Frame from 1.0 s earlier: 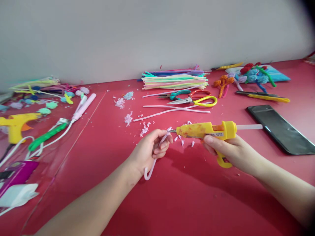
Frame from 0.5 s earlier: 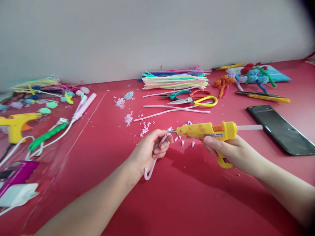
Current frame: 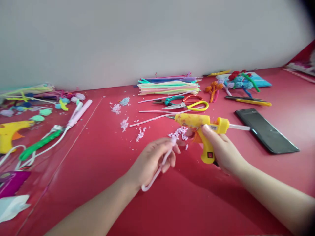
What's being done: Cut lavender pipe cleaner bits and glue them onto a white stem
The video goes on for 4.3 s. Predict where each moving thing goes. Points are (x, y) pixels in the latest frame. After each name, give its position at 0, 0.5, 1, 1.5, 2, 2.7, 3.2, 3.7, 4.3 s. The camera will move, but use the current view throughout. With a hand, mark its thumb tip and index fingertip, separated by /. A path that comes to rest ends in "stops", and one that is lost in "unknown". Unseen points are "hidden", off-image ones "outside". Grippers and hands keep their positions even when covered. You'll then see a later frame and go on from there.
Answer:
yellow hot glue gun: (204, 126) (179, 138) (177, 144) (180, 145) (211, 126) (210, 142) (209, 140) (208, 140) (205, 136)
white pipe cleaner stem with lavender tip: (161, 167) (171, 188) (172, 196) (171, 197) (168, 187) (147, 165) (147, 167) (148, 167) (148, 164)
left hand: (171, 141)/(178, 153) (183, 153)/(191, 168) (186, 160)/(197, 175) (189, 161)/(198, 177) (185, 159)/(196, 174) (160, 136)/(163, 147) (161, 137)/(165, 148) (161, 138)/(165, 150) (161, 139)/(167, 151)
right hand: (203, 126)/(190, 131) (194, 141)/(192, 134) (204, 148)/(204, 153) (199, 156)/(191, 142) (214, 126)/(196, 134) (203, 150)/(200, 161) (200, 148)/(203, 161) (199, 149)/(205, 163) (200, 138)/(207, 161)

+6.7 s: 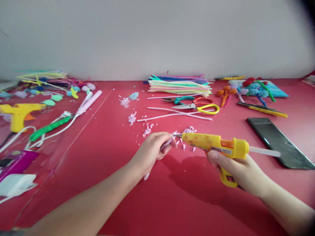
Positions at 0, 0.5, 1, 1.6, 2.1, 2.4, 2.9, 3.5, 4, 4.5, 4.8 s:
yellow hot glue gun: (213, 144) (203, 146) (186, 167) (189, 167) stops
white pipe cleaner stem with lavender tip: (161, 149) (152, 147) (153, 147) (156, 147) (156, 154) (158, 156) (163, 159) (167, 160) (168, 160) (182, 145) (181, 143)
small lavender pipe cleaner bit: hidden hidden hidden hidden (189, 133) (184, 138) (184, 143) (184, 143) (185, 143) (185, 142) hidden
left hand: (171, 135)/(176, 148) (160, 125)/(164, 134) (164, 126)/(167, 137) (168, 131)/(171, 142) (170, 131)/(173, 144) (172, 135)/(175, 149) (179, 141)/(182, 158) (180, 143)/(182, 160) (181, 142)/(183, 160) (182, 145)/(173, 161) (184, 146)/(179, 159)

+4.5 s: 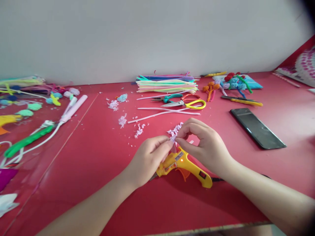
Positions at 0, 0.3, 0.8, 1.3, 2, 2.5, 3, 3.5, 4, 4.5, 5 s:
yellow hot glue gun: (182, 162) (182, 162) (182, 162) (182, 162) (182, 162) (180, 159) (202, 124) (210, 121) (211, 137) (211, 137) (210, 135)
white pipe cleaner stem with lavender tip: (171, 141) (171, 140) (172, 140) (172, 141) (164, 133) (158, 123) (143, 141) (150, 143) (160, 131) stops
left hand: (172, 141)/(165, 157) (173, 142)/(170, 155) (176, 143)/(167, 158) (176, 144)/(170, 158) (166, 136)/(168, 146) (156, 127)/(157, 128) (152, 121)/(157, 134) (155, 130)/(151, 144) (160, 131)/(161, 146) stops
right hand: (180, 139)/(182, 143) (182, 139)/(181, 139) (183, 139)/(180, 140) (183, 139)/(179, 142) (186, 142)/(197, 146) (187, 163)/(189, 162) (214, 132)/(211, 129) (201, 132)/(195, 135) (200, 145)/(189, 142) (198, 144)/(193, 145) (199, 141)/(206, 155)

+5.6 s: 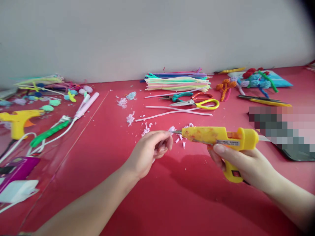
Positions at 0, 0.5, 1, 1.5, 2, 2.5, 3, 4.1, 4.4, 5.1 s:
yellow hot glue gun: (225, 140) (226, 140) (222, 146) (196, 146) (187, 162) stops
white pipe cleaner stem with lavender tip: (170, 131) (170, 131) (169, 129) (156, 118) (166, 126) (169, 129) (177, 135) (182, 141) (182, 141) (177, 146)
small lavender pipe cleaner bit: hidden hidden hidden hidden hidden hidden (193, 134) (185, 140) (185, 141) hidden
left hand: (169, 133)/(169, 150) (169, 133)/(169, 150) (170, 131)/(167, 149) (158, 124)/(155, 131) (168, 128)/(165, 142) (172, 130)/(172, 142) (178, 137)/(178, 153) (185, 145)/(179, 158) (186, 147)/(183, 156) (177, 150)/(180, 155)
right hand: (212, 145)/(220, 164) (212, 145)/(220, 161) (206, 156)/(209, 162) (196, 157)/(202, 163) (198, 152)/(210, 158) (204, 129)/(201, 129) (197, 136)/(196, 137) (192, 144)/(190, 146) (193, 145)/(191, 146) (201, 152)/(198, 156)

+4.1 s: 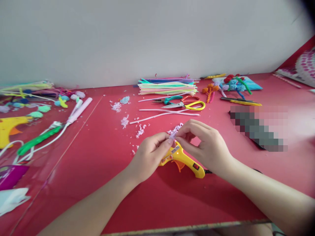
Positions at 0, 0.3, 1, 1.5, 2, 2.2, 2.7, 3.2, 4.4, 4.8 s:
yellow hot glue gun: (179, 155) (179, 155) (179, 155) (179, 155) (179, 155) (179, 155) (179, 155) (179, 155) (202, 115) (214, 107)
white pipe cleaner stem with lavender tip: (172, 137) (172, 137) (167, 141) (170, 142) (172, 141) (171, 141) (171, 141) (155, 130) (153, 149) (155, 151)
left hand: (174, 140)/(170, 152) (175, 141)/(173, 151) (167, 144)/(170, 149) (171, 145)/(173, 153) (171, 145)/(170, 155) (170, 144)/(171, 153) (170, 143)/(170, 153) (154, 127)/(159, 140) (159, 131)/(162, 135) (163, 131)/(166, 139)
right hand: (180, 139)/(179, 141) (181, 139)/(179, 140) (186, 143)/(183, 145) (183, 145)/(180, 145) (182, 143)/(180, 145) (182, 143)/(180, 144) (182, 144)/(180, 146) (181, 153)/(191, 150) (196, 129)/(192, 131) (197, 124)/(198, 118)

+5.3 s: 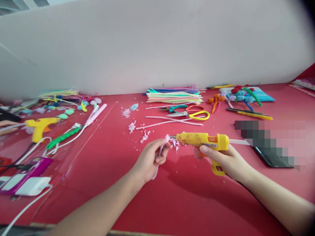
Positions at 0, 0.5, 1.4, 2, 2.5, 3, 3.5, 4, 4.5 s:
yellow hot glue gun: (207, 142) (203, 145) (201, 143) (199, 151) (191, 152) (184, 161) (187, 164) stops
white pipe cleaner stem with lavender tip: (159, 156) hidden hidden (165, 140) (156, 132) (157, 133) (163, 139) (176, 153) (178, 156)
right hand: (200, 149)/(198, 155) (198, 154)/(198, 160) (197, 150)/(205, 162) (192, 162)/(201, 164) (189, 163)/(192, 166) (188, 164)/(205, 175) (194, 139)/(195, 141) (186, 153)/(185, 155) (187, 156)/(185, 159)

